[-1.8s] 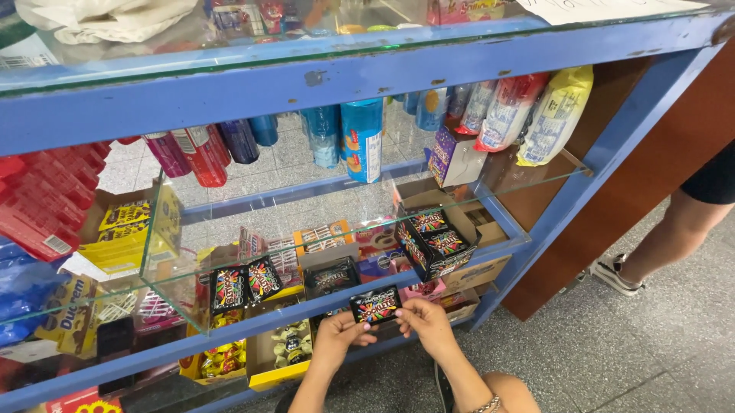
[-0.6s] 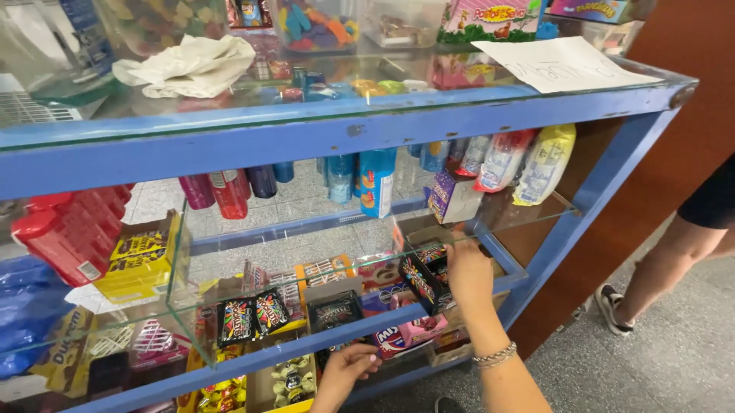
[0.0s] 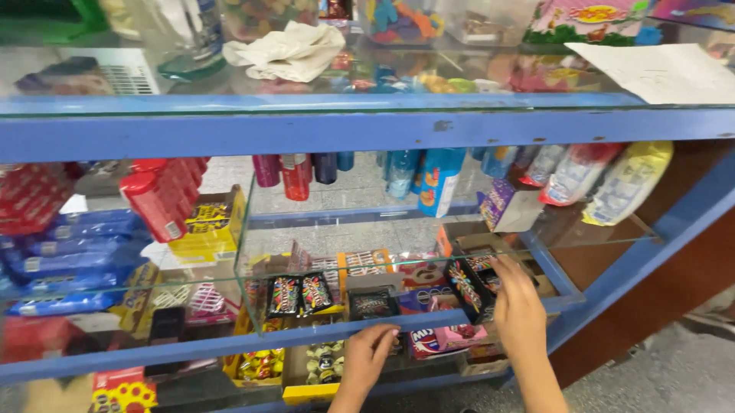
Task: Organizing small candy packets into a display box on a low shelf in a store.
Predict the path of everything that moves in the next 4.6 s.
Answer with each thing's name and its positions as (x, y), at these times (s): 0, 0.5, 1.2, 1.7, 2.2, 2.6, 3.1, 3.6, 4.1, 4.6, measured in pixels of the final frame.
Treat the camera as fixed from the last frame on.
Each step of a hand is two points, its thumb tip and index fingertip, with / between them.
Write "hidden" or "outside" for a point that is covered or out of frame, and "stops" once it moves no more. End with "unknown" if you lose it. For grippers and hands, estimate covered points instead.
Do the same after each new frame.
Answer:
black candy packet: (316, 293) (361, 302) (420, 363) (417, 360) (415, 367) (414, 367) (417, 351) (416, 345) (527, 313) (497, 284)
left hand: (394, 331)/(399, 329) (371, 340)/(373, 309) (412, 362)/(408, 336) (404, 351)/(392, 366) (414, 358)/(416, 361) (400, 347)/(396, 367) (416, 366)/(392, 371) (408, 355)/(415, 357) (413, 354)/(421, 347) (406, 350)/(414, 348)
right hand: (506, 287)/(492, 261) (404, 370)/(394, 350) (415, 369)/(409, 362) (420, 359)/(422, 356) (423, 354)/(422, 360) (431, 348)/(439, 370) (418, 359)/(440, 343) (439, 345)/(428, 360) (553, 326)/(551, 318) (532, 273)/(530, 266)

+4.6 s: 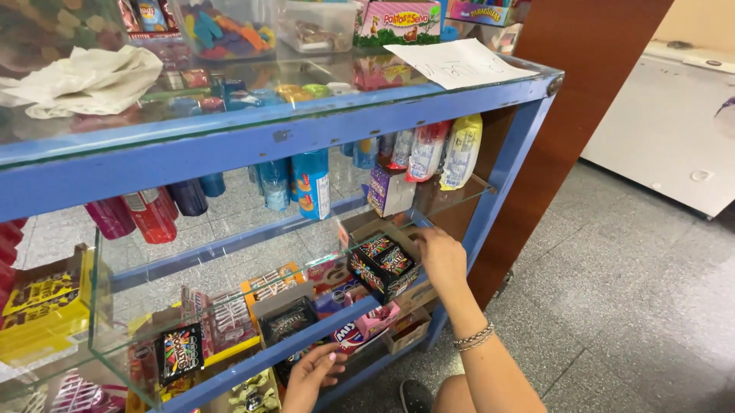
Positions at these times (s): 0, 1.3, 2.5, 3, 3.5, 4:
black candy packet: (180, 351) (192, 340) (340, 360) (341, 362) stops
left hand: (332, 350)/(340, 345) (244, 348)/(205, 339) (332, 362)/(330, 365) (334, 358)/(334, 367) (342, 362)/(343, 362) (331, 354)/(336, 369)
right hand: (420, 242)/(417, 236) (343, 375)/(325, 359) (344, 361)/(344, 350) (351, 349)/(346, 356) (347, 356)/(344, 354) (358, 342)/(350, 352)

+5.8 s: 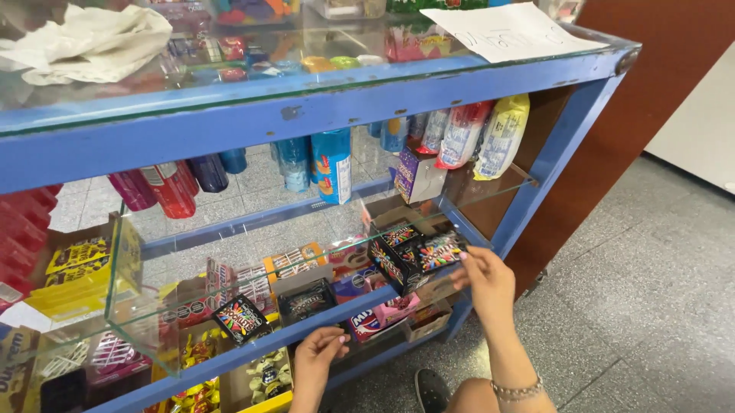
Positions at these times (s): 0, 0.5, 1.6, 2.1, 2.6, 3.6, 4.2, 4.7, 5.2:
black candy packet: (440, 251) (422, 254) (419, 251) hidden hidden hidden hidden hidden hidden
black candy packet: (241, 319) (241, 319) (227, 315) (263, 339) (269, 339) (370, 364) (380, 316) (419, 253) hidden
left hand: (343, 337)/(343, 331) (340, 333)/(342, 329) (330, 376)/(338, 375) (330, 360)/(339, 348) (274, 350)/(287, 369) (357, 354)/(357, 370) (330, 340)/(344, 344) (325, 337)/(338, 343) (312, 339)/(325, 344)
right hand: (463, 256)/(462, 248) (434, 227)/(430, 221) (253, 362)/(230, 319) (331, 341)/(327, 335) (343, 356)/(339, 353) (379, 340)/(393, 355) (405, 321)/(402, 315) (434, 253)/(438, 246) (400, 270)/(415, 249)

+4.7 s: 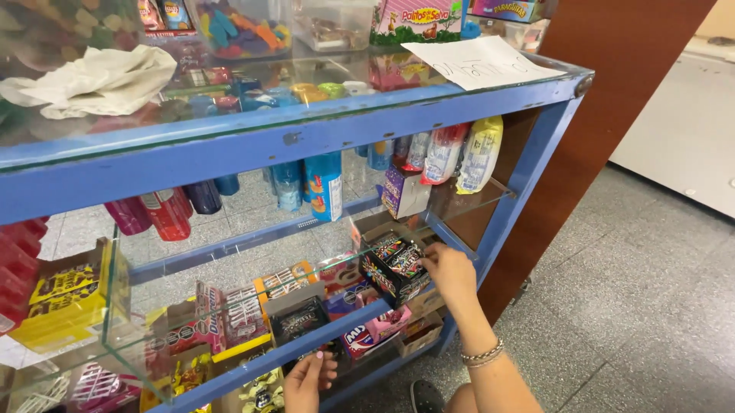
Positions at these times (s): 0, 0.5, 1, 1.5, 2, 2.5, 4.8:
black candy display box: (396, 263) (397, 264) (398, 269) (392, 357) (363, 412) (328, 402) hidden
purple cardboard candy box: (405, 192) (405, 192) (405, 192) (405, 192) (405, 192) (405, 192) (417, 203)
left hand: (320, 350)/(332, 355) (307, 353)/(320, 357) (321, 357)/(333, 360) (381, 390)/(352, 373) outside outside (396, 222)/(402, 219)
right hand: (422, 261)/(426, 254) (391, 278)/(404, 258) (397, 296)/(409, 291) outside outside/(381, 412) outside (389, 375)/(389, 370)

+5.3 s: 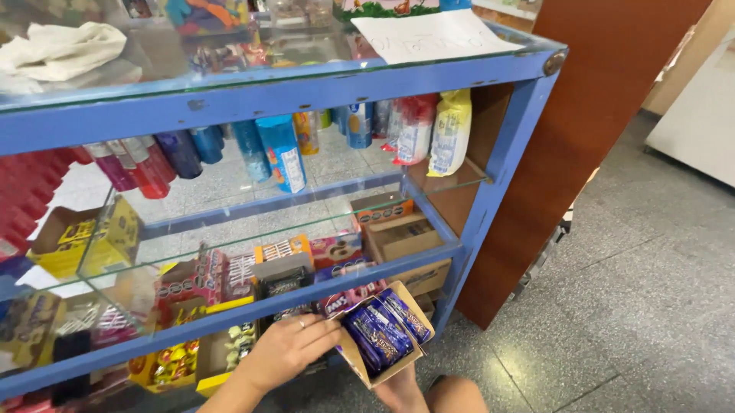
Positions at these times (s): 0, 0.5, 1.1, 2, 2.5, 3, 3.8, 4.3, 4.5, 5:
purple cardboard candy box: (382, 333) (314, 348) (326, 300) (312, 242) (308, 219) (366, 199) (405, 221) (373, 220) (326, 217) (337, 228)
bunch of purple candy bars: (385, 330) (338, 341) (344, 294) (323, 240) (297, 246) (301, 243) (290, 254) (231, 270) (222, 265) (223, 265)
left hand: (329, 339)/(339, 333) (240, 371)/(269, 359) (286, 291)/(281, 273) (286, 244)/(275, 238) (286, 258)/(264, 236) (320, 270)/(310, 241) (355, 258)/(351, 244) (285, 276)/(291, 263) (282, 280)/(286, 262) (297, 305)/(301, 285)
right hand: (401, 328)/(363, 327) (370, 339)/(344, 332) (375, 268)/(349, 268) (327, 240)/(358, 225) (305, 224)/(338, 189) (368, 203)/(414, 184) (427, 220)/(438, 221) (385, 218)/(414, 213) (330, 231)/(363, 198) (357, 222)/(373, 218)

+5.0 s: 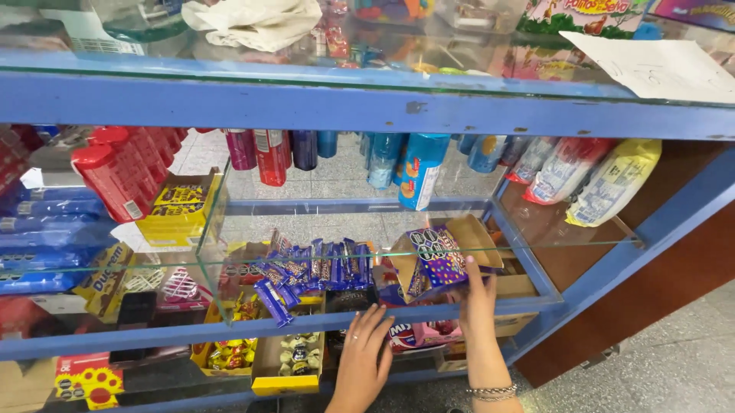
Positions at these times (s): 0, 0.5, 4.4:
purple cardboard candy box: (442, 260) (475, 345) outside
left hand: (388, 338)/(394, 316) (434, 395)/(467, 387) unknown
right hand: (469, 260)/(478, 256) (504, 334)/(498, 325) outside

